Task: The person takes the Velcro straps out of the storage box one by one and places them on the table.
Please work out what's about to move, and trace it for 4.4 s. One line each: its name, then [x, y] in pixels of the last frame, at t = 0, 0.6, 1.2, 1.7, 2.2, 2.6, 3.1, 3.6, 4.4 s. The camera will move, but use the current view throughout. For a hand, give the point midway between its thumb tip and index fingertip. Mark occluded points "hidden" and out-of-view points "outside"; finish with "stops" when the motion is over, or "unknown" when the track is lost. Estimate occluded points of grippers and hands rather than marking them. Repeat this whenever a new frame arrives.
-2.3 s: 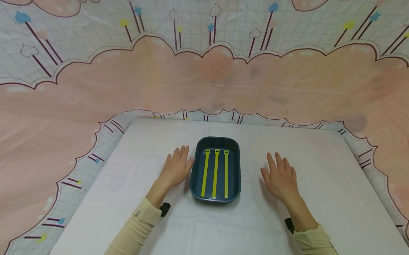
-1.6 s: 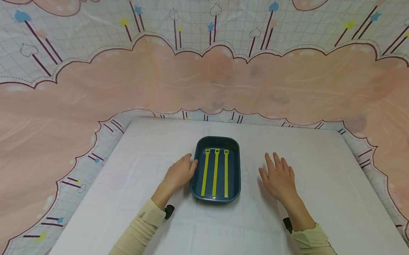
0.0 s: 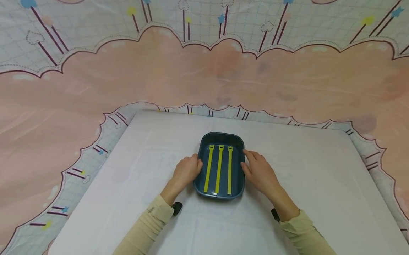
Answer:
right hand: [238, 157] [232, 157] [223, 154] [217, 153] [212, 154] [209, 155] [206, 158] [205, 161] [202, 164]

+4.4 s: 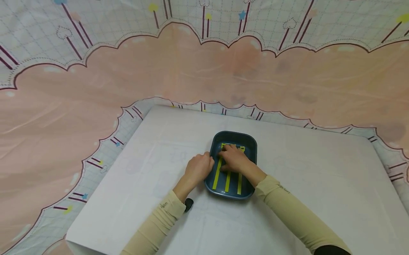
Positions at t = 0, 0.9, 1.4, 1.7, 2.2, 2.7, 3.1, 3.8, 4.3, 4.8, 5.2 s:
yellow Velcro strap: [219, 166] [219, 166] [218, 165] [219, 163] [219, 162] [218, 165] [220, 164] [222, 161] [222, 160] [222, 158] [219, 157]

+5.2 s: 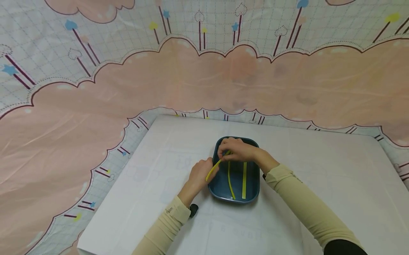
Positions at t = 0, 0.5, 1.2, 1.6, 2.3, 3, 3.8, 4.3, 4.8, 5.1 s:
yellow Velcro strap: [220, 161] [214, 161] [211, 163] [212, 153] [217, 145] [235, 124] [249, 122] [268, 136] [269, 170] [270, 175]
yellow Velcro strap: [229, 174] [229, 174] [229, 174] [215, 178] [217, 176] stops
right hand: [217, 160] [211, 161] [206, 163] [207, 153] [212, 142] [228, 126] [248, 128] [267, 139] [271, 170] [272, 173]

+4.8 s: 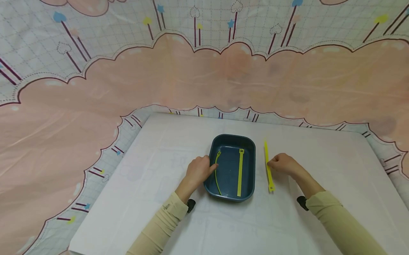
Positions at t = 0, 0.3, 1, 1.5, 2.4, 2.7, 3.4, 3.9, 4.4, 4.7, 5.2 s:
yellow Velcro strap: [268, 166] [269, 171] [276, 169] [280, 169] stops
right hand: [266, 167] [267, 170] [270, 172] [269, 169] [236, 145] [230, 147] [217, 154] [214, 160] [214, 163] [216, 165] [217, 167]

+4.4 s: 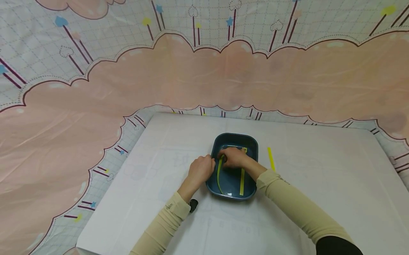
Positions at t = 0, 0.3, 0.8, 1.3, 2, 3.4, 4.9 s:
yellow Velcro strap: [219, 171] [219, 171] [219, 170] [221, 168] [223, 169] [239, 155] [278, 132]
right hand: [216, 162] [218, 165] [219, 167] [222, 163] [227, 160] [245, 147] [275, 143]

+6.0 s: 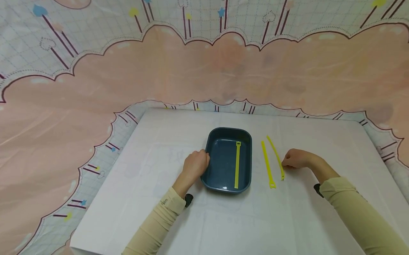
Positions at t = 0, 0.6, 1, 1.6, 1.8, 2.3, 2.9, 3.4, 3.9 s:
right hand: [280, 167] [277, 164] [271, 151] [250, 141] [247, 141] [238, 140] [232, 145] [231, 152] [232, 155]

